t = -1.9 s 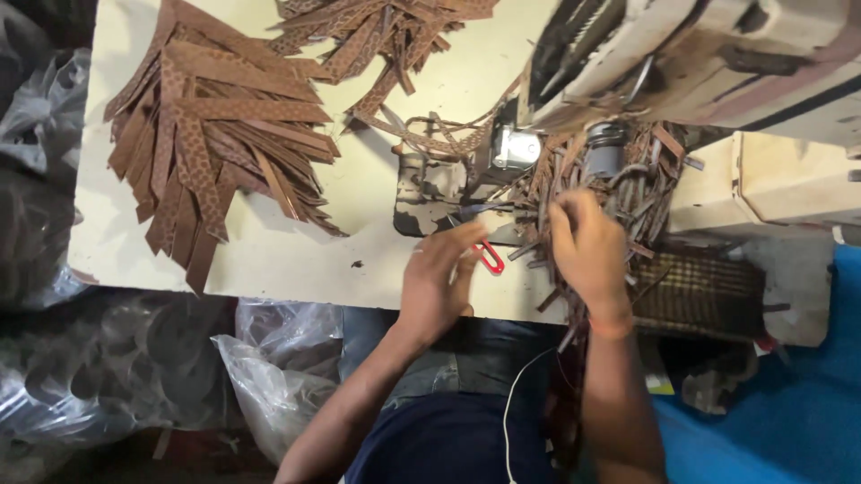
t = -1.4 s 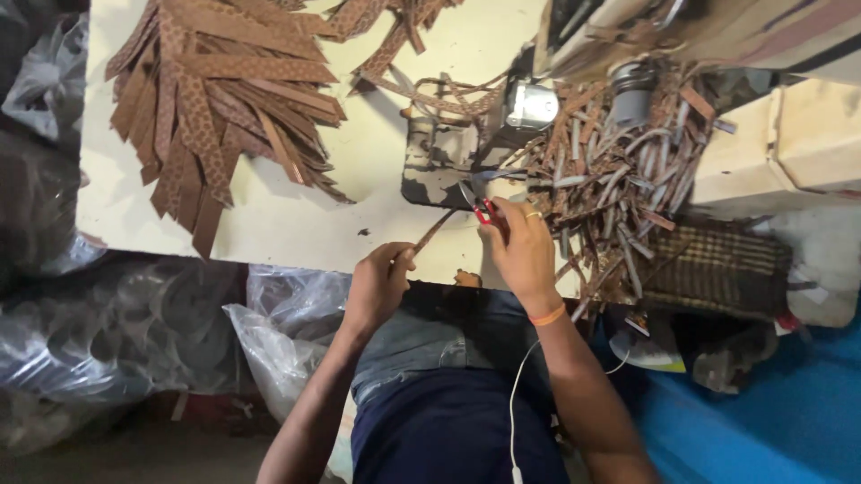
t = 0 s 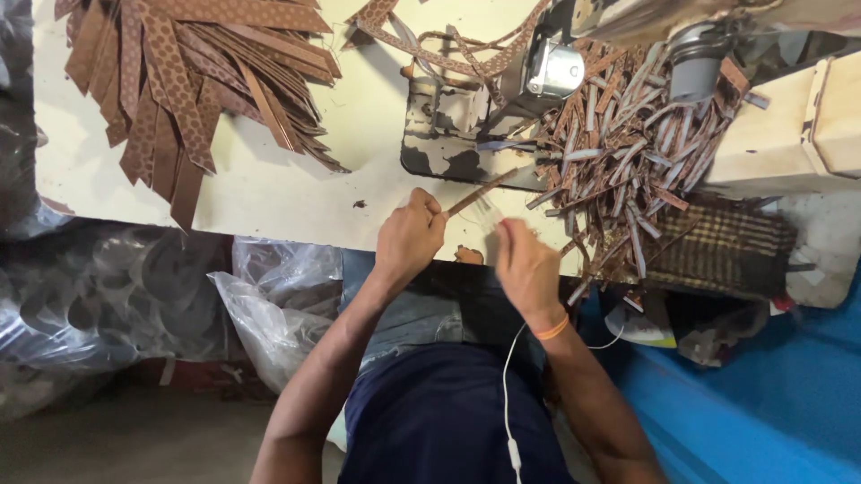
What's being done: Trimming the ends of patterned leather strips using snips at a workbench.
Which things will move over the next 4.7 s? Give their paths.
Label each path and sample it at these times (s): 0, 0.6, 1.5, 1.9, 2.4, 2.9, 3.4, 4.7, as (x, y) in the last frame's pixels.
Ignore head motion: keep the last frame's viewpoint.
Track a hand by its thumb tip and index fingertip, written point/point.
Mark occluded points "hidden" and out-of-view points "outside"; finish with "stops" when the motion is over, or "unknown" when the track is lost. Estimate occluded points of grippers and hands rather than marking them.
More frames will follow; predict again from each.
red thread snips: (495, 222) (502, 226) (485, 238) (491, 234) (493, 231) (528, 200) (538, 201) (520, 211)
right hand: (498, 231)/(502, 232) (499, 236)/(505, 234) (487, 246)/(490, 240) (493, 238)/(493, 238) (496, 237)/(493, 236) (520, 220)/(519, 218) (530, 214)/(545, 198) (461, 227)/(455, 212)

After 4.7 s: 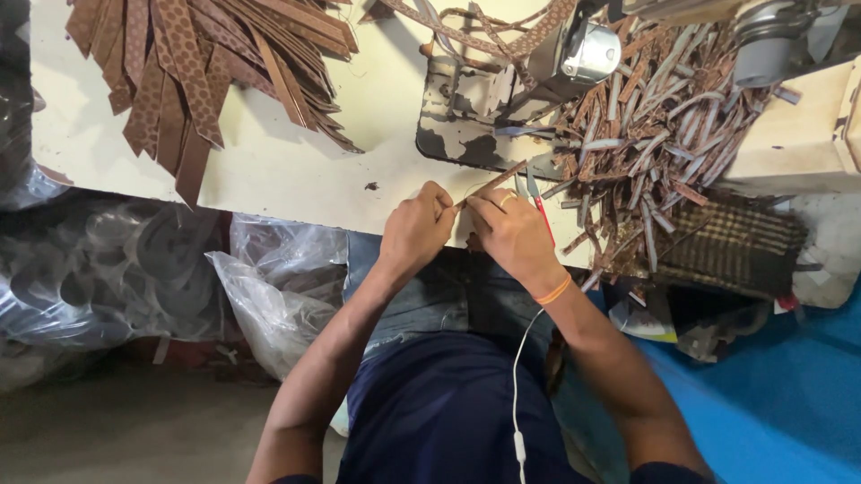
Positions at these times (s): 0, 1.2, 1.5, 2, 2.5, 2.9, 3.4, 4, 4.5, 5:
red thread snips: (538, 202) (547, 197) (512, 244) (511, 257) (516, 255) (511, 255) (510, 255) (557, 274) (542, 215) (564, 222)
thin leather strip: (490, 184) (488, 192) (502, 223) (492, 258) (492, 256) (490, 257) (490, 258) (504, 259) (494, 220) (494, 220)
left hand: (454, 208)/(443, 205) (455, 214)/(448, 204) (466, 238)/(474, 239) (477, 259)/(489, 251) (475, 261)/(482, 253) (476, 262)/(479, 256) (474, 262)/(481, 250) (478, 263)/(486, 256) (471, 242)/(480, 242) (473, 246)/(481, 241)
right hand: (476, 216)/(471, 200) (539, 208)/(550, 201) (525, 247)/(521, 229) (518, 264)/(517, 247) (522, 264)/(524, 248) (528, 260)/(526, 246) (519, 265)/(519, 247) (543, 270)/(530, 262) (536, 223)/(538, 214) (494, 247)/(495, 232)

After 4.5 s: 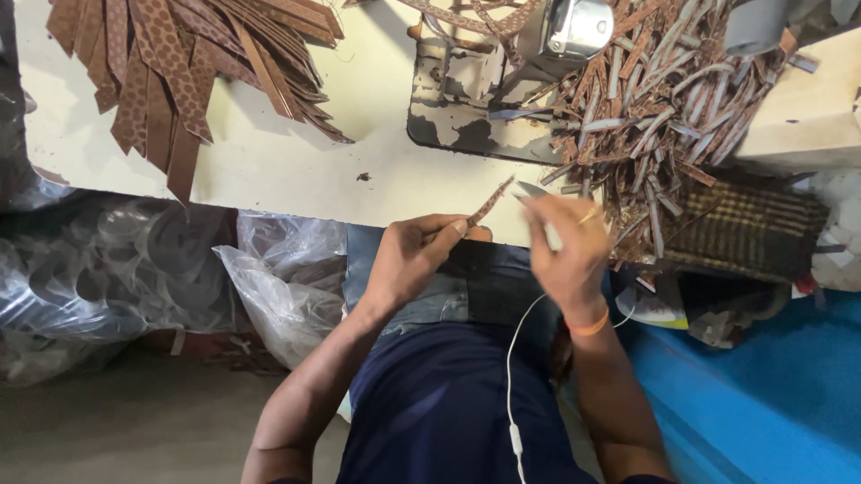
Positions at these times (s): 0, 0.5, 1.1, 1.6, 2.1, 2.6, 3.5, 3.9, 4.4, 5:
red thread snips: (537, 199) (562, 204) stops
thin leather strip: (487, 206) (486, 205) (478, 200) (488, 194) (527, 203) (527, 245) (468, 190) (495, 193) (488, 151) (485, 199)
V-shaped patterned leather strap: hidden hidden hidden hidden hidden hidden outside (275, 104) (508, 200) (491, 171)
left hand: (463, 229)/(474, 229) (466, 233)/(475, 228) (452, 225)/(463, 220) (446, 223)/(463, 217) (476, 235)/(492, 224) (506, 254)/(518, 242) outside (268, 130)/(285, 120) (488, 191)/(495, 182) (479, 169)/(482, 144)
right hand: (530, 208)/(532, 198) (486, 233)/(485, 218) (504, 208)/(512, 201) (541, 203)/(531, 210) (578, 193)/(567, 206) (561, 218)/(560, 206) (471, 187)/(463, 155) (499, 193)/(488, 182) (501, 210)/(489, 193) (489, 233)/(486, 217)

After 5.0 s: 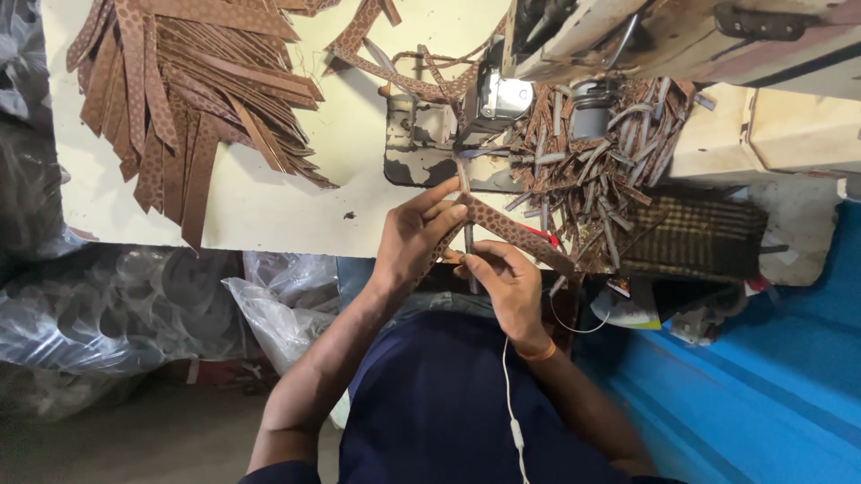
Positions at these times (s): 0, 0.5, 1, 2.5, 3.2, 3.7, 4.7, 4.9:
thin leather strip: (468, 231) (482, 212) (489, 223) (494, 222) (474, 204) (506, 130) (482, 102) (486, 88)
V-shaped patterned leather strap: (471, 208) (490, 236) (497, 250) (497, 261) (475, 227) (502, 151) (490, 90) (494, 73)
left hand: (459, 210)/(462, 186) (472, 233)/(479, 217) (478, 263)/(480, 237) (486, 263)/(477, 251) (471, 231)/(456, 200) (499, 162)/(475, 134) (488, 91)/(472, 77) (490, 87)/(473, 60)
right hand: (474, 261)/(470, 246) (499, 251)/(489, 241) (498, 234)/(496, 225) (498, 212)/(517, 197) (491, 237)/(486, 234) (500, 201)/(522, 149) (501, 122)/(511, 74) (501, 111)/(513, 72)

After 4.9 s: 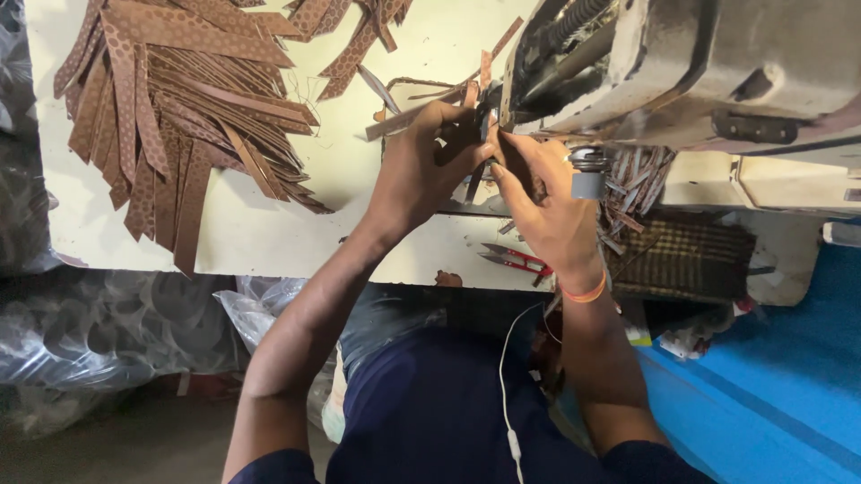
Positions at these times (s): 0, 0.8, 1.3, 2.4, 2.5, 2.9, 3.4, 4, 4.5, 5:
red thread snips: (515, 258) (515, 258) (515, 258) (461, 210) (458, 212) (475, 221) (482, 219) stops
V-shaped patterned leather strap: (437, 105) (437, 105) (437, 105) (345, 209) (335, 210) hidden hidden hidden hidden hidden
V-shaped patterned leather strap: (490, 134) (493, 135) (496, 156) (496, 151) (496, 151) (497, 142) (482, 128) (487, 105) (487, 95) (439, 102)
left hand: (485, 147)/(468, 118) (487, 150)/(473, 107) (494, 193)/(468, 139) (376, 216)/(370, 211) (359, 212)/(354, 207) (466, 99)/(474, 97) (483, 177)/(478, 134) (490, 153)/(481, 115) (469, 130)/(477, 109) (428, 93)/(450, 120)
right hand: (497, 172)/(508, 136) (502, 159)/(507, 136) (578, 220)/(584, 208) (462, 191)/(437, 204) (459, 194)/(442, 201) (467, 232)/(473, 210) (524, 176)/(514, 129) (552, 176)/(549, 135) unknown

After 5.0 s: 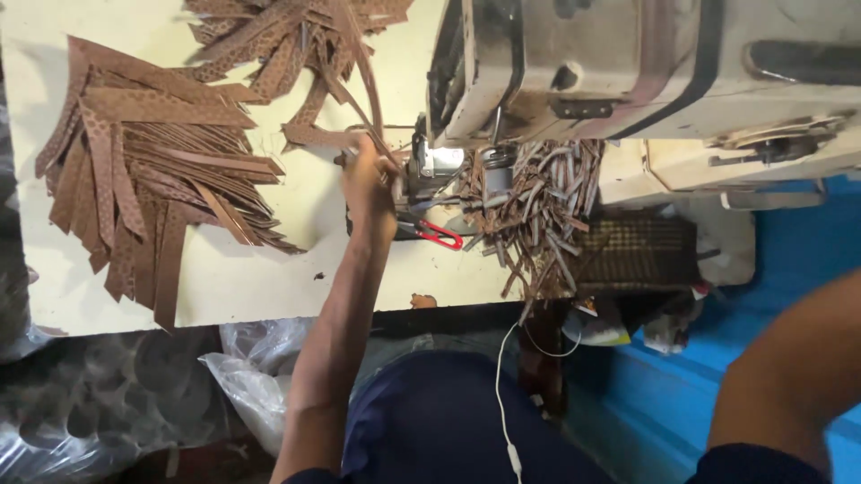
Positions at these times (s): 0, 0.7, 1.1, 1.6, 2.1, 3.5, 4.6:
red thread snips: (433, 233) (433, 233) (433, 233) (440, 246) (389, 299) (405, 292) (437, 245)
V-shaped patterned leather strap: (377, 141) (379, 165) stops
thin leather strip: hidden hidden (420, 255) (400, 263) (405, 256) (401, 258) (381, 287)
left hand: (361, 133)/(385, 154) (412, 249)/(424, 255) (408, 251)/(413, 246) (366, 287)/(364, 285) (372, 285)/(362, 284) (369, 286)/(362, 285) (167, 237)/(132, 233)

